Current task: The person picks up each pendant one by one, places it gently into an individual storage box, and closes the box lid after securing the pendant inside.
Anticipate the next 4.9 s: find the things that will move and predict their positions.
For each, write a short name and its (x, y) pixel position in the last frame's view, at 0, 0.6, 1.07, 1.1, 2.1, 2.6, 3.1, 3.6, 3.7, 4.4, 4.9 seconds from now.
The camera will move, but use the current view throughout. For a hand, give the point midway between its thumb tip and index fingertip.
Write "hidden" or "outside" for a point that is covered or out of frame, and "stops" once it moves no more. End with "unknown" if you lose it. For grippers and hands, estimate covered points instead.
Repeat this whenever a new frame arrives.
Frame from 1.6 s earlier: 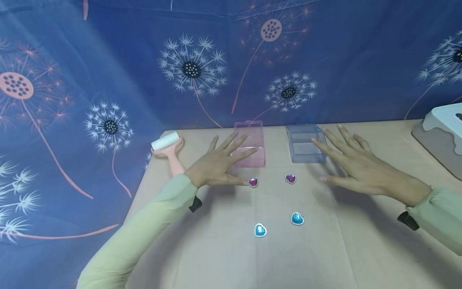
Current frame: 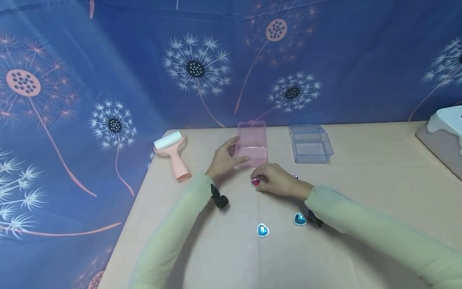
magenta heart pendant: (256, 182) (255, 181) (256, 179) (255, 178) (247, 145) (243, 152) stops
right hand: (258, 185) (258, 187) (258, 184) (258, 183) (250, 147) (247, 154) (249, 155) (247, 151) (248, 149) (261, 164) (264, 221)

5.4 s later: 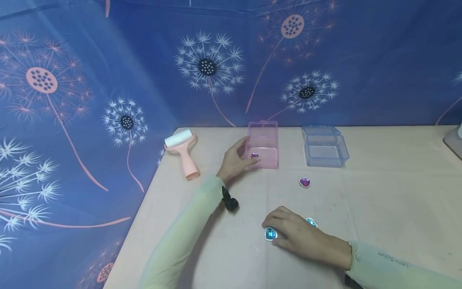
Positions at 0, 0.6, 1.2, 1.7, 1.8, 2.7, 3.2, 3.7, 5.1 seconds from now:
blue heart pendant: (271, 234) (270, 234) (266, 208) (269, 149) (270, 143) (264, 146) (264, 153) hidden hidden
left hand: (259, 147) (259, 147) (259, 148) (259, 147) (259, 147) (259, 148) (259, 147) (259, 147) (303, 137)
right hand: (272, 236) (274, 238) (269, 211) (276, 152) (275, 146) (267, 150) (270, 155) (268, 154) (319, 169)

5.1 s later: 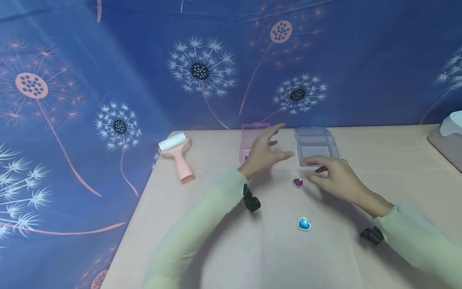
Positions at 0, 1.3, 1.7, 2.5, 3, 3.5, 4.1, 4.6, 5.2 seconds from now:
magenta heart pendant: (298, 182) (300, 182) (301, 183) (336, 144) (310, 142) (307, 150) (307, 154) stops
left hand: (294, 138) (315, 148) stops
right hand: (310, 169) (304, 185) (304, 185) (341, 147) (316, 144) (313, 153) (312, 157) (313, 159) (325, 151)

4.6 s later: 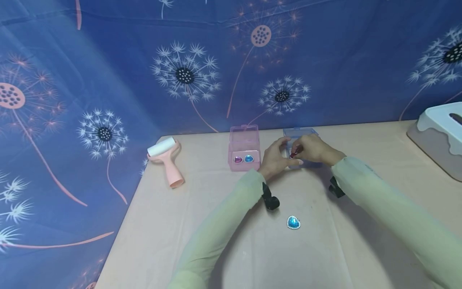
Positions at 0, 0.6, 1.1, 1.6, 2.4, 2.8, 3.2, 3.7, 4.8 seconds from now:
blue heart pendant: (294, 222) (294, 222) (294, 222) (293, 222) (296, 205) (305, 163) (307, 145) (304, 146) (302, 153)
right hand: (300, 158) (310, 150) (297, 209) (294, 224) (299, 209) (311, 164) (313, 146) (310, 148) (308, 155)

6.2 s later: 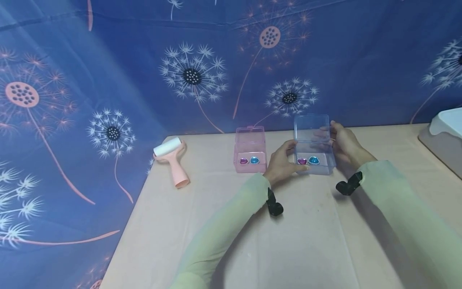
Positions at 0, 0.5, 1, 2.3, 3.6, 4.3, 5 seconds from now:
left hand: (310, 155) (309, 155) (309, 155) (310, 156) (245, 147) (248, 156) (250, 157)
right hand: (335, 120) (334, 122) (323, 140) (317, 153) (270, 124) (268, 132) (265, 130)

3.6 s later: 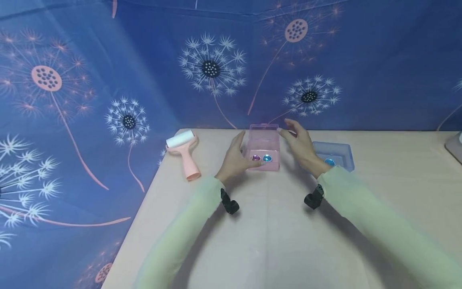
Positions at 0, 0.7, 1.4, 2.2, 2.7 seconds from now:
left hand: (259, 145) (262, 154) stops
right hand: (288, 123) (284, 130) (281, 128) (271, 149) unknown

